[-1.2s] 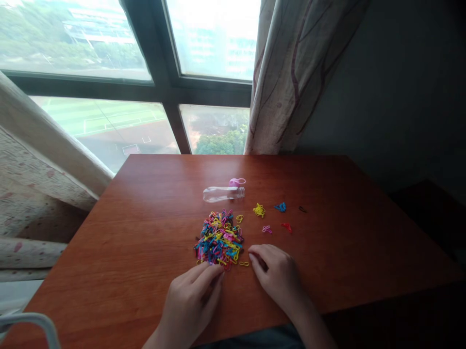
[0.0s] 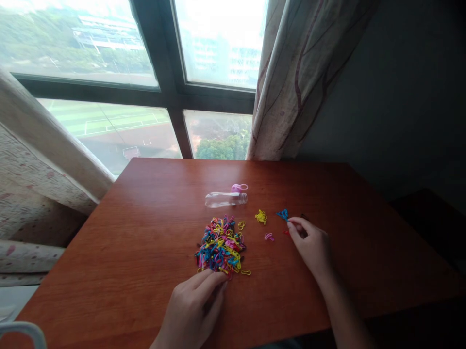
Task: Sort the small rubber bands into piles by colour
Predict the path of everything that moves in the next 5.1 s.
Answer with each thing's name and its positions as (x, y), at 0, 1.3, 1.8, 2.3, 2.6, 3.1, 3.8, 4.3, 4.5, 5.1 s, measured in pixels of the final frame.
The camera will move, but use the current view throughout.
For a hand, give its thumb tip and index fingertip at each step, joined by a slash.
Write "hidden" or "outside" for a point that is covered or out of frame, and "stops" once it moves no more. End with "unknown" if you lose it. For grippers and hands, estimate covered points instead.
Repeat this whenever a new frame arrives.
red rubber band: hidden (231, 276) (231, 273) (232, 275) (236, 277) (243, 280) (290, 235) stops
left hand: (219, 285)/(229, 283) (214, 283)/(219, 276) (217, 286)/(226, 280) (217, 287)/(226, 281) (217, 287)/(226, 281) (217, 287)/(226, 282) (217, 287)/(226, 282) (217, 288)/(226, 283) (218, 286)/(227, 281) (221, 280)/(225, 270)
right hand: (290, 224)/(288, 223) (264, 259)/(257, 259) (237, 274)/(232, 274) (239, 276)/(234, 277) (246, 282)/(241, 282) (252, 284)/(246, 286) (294, 240)/(293, 240) (278, 256)/(272, 256) (267, 258)/(261, 259) (266, 258)/(261, 261)

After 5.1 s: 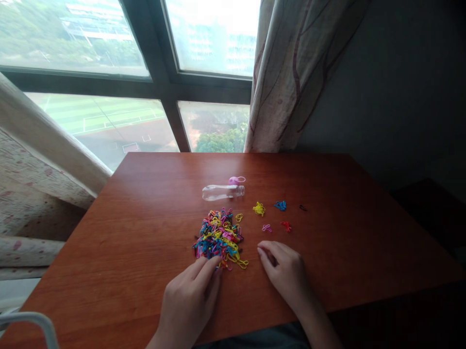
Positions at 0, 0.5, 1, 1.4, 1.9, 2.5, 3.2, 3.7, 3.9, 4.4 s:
yellow rubber band: hidden hidden hidden hidden (228, 255) (231, 244) (255, 201) (251, 203) stops
left hand: (217, 270)/(221, 261) (218, 270)/(223, 263) (215, 269)/(219, 267) (217, 270)/(221, 266) (222, 267)/(227, 261) (227, 251)/(231, 247) (253, 204)/(254, 203) (220, 261)/(226, 257) (210, 281)/(219, 276) (214, 281)/(225, 277)
right hand: (263, 249)/(258, 252) (263, 249)/(258, 252) (263, 249)/(259, 251) (263, 250)/(258, 251) (263, 250)/(258, 251) (263, 249)/(258, 251) (265, 249)/(257, 249) (262, 251)/(256, 253) (258, 257)/(253, 259) (249, 245)/(244, 243)

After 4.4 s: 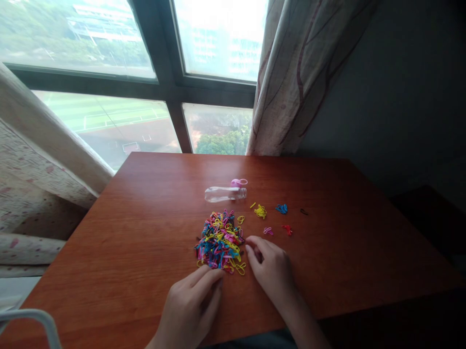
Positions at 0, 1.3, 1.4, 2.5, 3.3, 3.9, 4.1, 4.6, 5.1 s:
dark brown rubber band: (244, 241) (305, 212) stops
yellow rubber band: hidden hidden (240, 268) (242, 267) (246, 250) (258, 206) hidden hidden hidden
left hand: (216, 282)/(227, 278) (218, 279)/(229, 272) (217, 279)/(228, 274) (237, 275)/(240, 280) (243, 253)/(245, 258) (254, 204)/(256, 206) (243, 212)/(245, 213) (217, 270)/(224, 267) (214, 271)/(221, 269)
right hand: (251, 247)/(246, 245) (311, 215)/(310, 216) (311, 215)/(310, 215) (262, 249)/(257, 251) (263, 249)/(257, 251) (265, 250)/(257, 249) (264, 250)/(257, 250) (258, 254)/(252, 255) (250, 265)/(244, 265)

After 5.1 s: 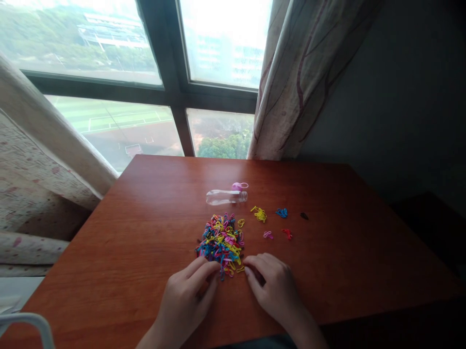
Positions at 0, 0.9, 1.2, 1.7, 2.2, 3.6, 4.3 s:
yellow rubber band: (240, 269) (244, 265) (261, 224) (259, 218) hidden hidden hidden
blue rubber band: hidden hidden hidden (231, 257) (234, 257) (285, 215) hidden
left hand: (214, 273)/(221, 271) (213, 273)/(220, 270) (216, 277)/(226, 276) (215, 274)/(223, 274) (217, 273)/(223, 273) (217, 273)/(223, 273) (228, 270)/(233, 267)
right hand: (250, 268)/(243, 268) (252, 267)/(248, 273) (267, 229)/(263, 231) (259, 232)/(255, 233) (241, 260)/(238, 261) (290, 216)/(288, 218) (263, 249)/(259, 251)

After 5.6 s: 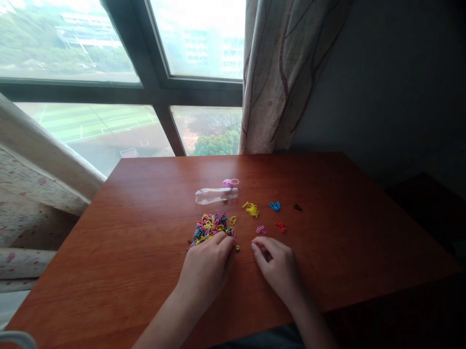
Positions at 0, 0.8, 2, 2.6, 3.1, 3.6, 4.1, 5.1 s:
yellow rubber band: (234, 238) (237, 206) hidden hidden hidden hidden hidden hidden
dark brown rubber band: hidden (236, 250) (234, 253) (288, 222) (297, 211) stops
left hand: (231, 247)/(232, 250) (235, 208)/(235, 211) (213, 272)/(220, 269) (212, 273)/(219, 270) (213, 273)/(220, 270) (211, 271)/(217, 268) (211, 265)/(215, 260) (216, 265)/(221, 262)
right hand: (257, 245)/(252, 247) (257, 245)/(251, 247) (242, 255)/(237, 257) (293, 225)/(292, 225) (300, 214)/(300, 211) (251, 252)/(245, 252) (248, 254)/(241, 255) (249, 253)/(242, 255)

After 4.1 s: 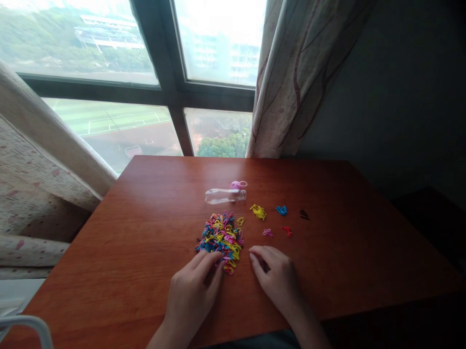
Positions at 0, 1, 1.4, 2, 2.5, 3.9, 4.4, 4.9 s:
blue rubber band: hidden (227, 253) (232, 260) (273, 214) (276, 207) stops
left hand: (220, 263)/(223, 258) (224, 263)/(229, 261) (228, 267)/(233, 265) (266, 215)/(268, 217) (271, 209)/(275, 205) (222, 277)/(222, 278) (219, 270)/(222, 270) (220, 279)/(226, 279)
right hand: (255, 254)/(248, 256) (256, 254)/(249, 255) (251, 260)/(246, 257) (253, 258)/(246, 259) (253, 259)/(245, 258) (248, 261)/(243, 261) (247, 262)/(242, 262) (242, 263)/(238, 262)

